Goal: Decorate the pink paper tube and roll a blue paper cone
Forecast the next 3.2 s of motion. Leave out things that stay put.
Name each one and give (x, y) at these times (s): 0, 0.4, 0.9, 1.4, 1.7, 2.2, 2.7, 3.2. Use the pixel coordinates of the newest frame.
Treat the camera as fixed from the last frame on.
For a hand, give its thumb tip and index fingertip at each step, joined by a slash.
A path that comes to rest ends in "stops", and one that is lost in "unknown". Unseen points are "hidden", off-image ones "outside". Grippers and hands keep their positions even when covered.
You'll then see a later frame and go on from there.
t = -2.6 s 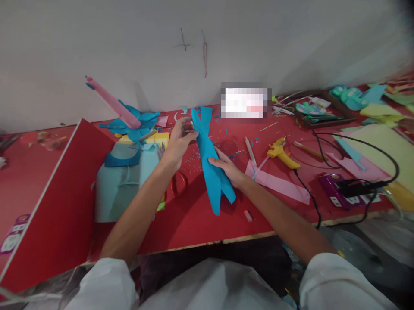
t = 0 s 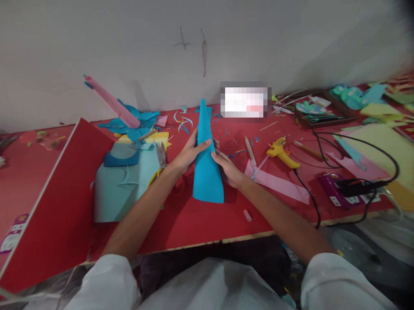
blue paper cone: (206, 157) (202, 151) (202, 155) (208, 161) (209, 161) (211, 164) (212, 165) (214, 164)
left hand: (212, 140)/(210, 127) (205, 135)/(203, 122) (190, 117)/(196, 117) (203, 127)/(205, 124) (204, 131)/(205, 119) (203, 132)/(204, 120) (197, 123)/(202, 123) (210, 139)/(217, 131)
right hand: (210, 151)/(202, 149) (218, 145)/(209, 143) (206, 160)/(200, 147) (207, 159)/(202, 146) (212, 154)/(201, 151) (211, 158)/(202, 152) (217, 159)/(200, 151) (222, 185)/(193, 165)

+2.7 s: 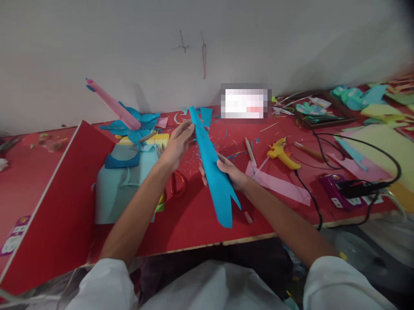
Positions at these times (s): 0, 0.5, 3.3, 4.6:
blue paper cone: (212, 166) (215, 165) (214, 161) (209, 156)
left hand: (197, 124)/(202, 124) (210, 141)/(217, 133) (200, 121)/(206, 114) (204, 118)/(201, 111)
right hand: (217, 161)/(201, 153) (222, 186)/(193, 167) (220, 174)/(201, 169) (215, 166)/(205, 153)

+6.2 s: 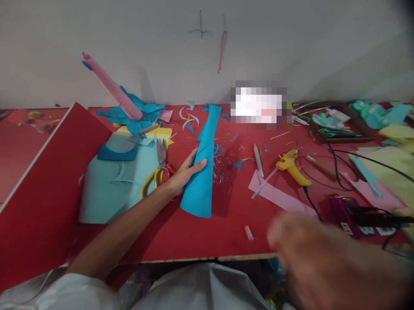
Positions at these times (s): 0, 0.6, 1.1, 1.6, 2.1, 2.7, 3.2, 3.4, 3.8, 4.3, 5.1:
yellow hot glue gun: (290, 164) (287, 159) (240, 151) (230, 161) (231, 160) (226, 163) (230, 159) (229, 160) (228, 162) stops

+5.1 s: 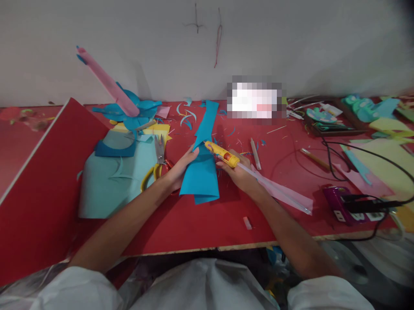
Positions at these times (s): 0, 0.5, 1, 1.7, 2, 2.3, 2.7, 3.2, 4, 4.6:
blue paper cone: (202, 157) (200, 157) (202, 154) (202, 152) (203, 152) (204, 150) (203, 151) (204, 149) (203, 145) (202, 146)
left hand: (203, 148)/(207, 142) (201, 147)/(200, 138) (197, 143)/(201, 138) (200, 144)/(204, 140) (205, 152)/(201, 136) (208, 157)/(199, 136) (205, 151)/(200, 135) (205, 155)/(200, 137) (200, 148)/(197, 135) (206, 154)/(198, 137)

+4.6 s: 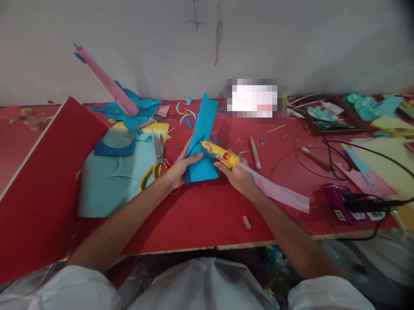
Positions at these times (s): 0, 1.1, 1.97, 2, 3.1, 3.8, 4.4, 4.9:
blue paper cone: (201, 145) (199, 144) (199, 143) (199, 143) (200, 144) (198, 142) (212, 147) (212, 150)
yellow hot glue gun: (222, 155) (221, 155) (215, 161) (215, 161) (230, 144) (229, 139) stops
left hand: (205, 153)/(197, 136) (193, 140)/(202, 140) (193, 142)/(208, 145) (193, 142)/(208, 145) (193, 142)/(203, 144) (202, 152)/(202, 143) (158, 132)/(154, 132) (159, 130)/(154, 136)
right hand: (213, 162)/(212, 159) (213, 163)/(212, 159) (210, 168)/(217, 169) (210, 169)/(217, 169) (227, 151)/(229, 150) (227, 158)/(220, 150) (241, 148)/(234, 145) (240, 148)/(232, 146)

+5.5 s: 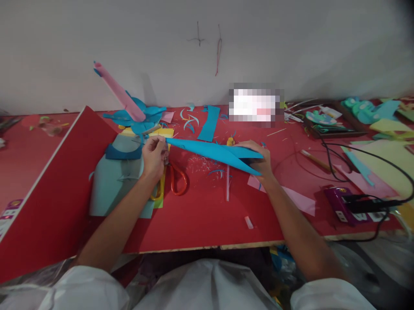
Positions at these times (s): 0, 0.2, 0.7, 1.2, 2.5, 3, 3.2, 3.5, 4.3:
blue paper cone: (215, 152) (213, 151) (212, 145) (211, 145) (214, 143) (214, 140) (214, 140) (215, 141) (216, 137)
right hand: (243, 150)/(235, 149) (246, 152)/(234, 150) (259, 137)/(244, 138) (245, 145)/(245, 142) (250, 141)/(251, 134) (253, 141)/(251, 134) (251, 142)/(250, 135) (252, 141)/(250, 137) (254, 140)/(253, 134)

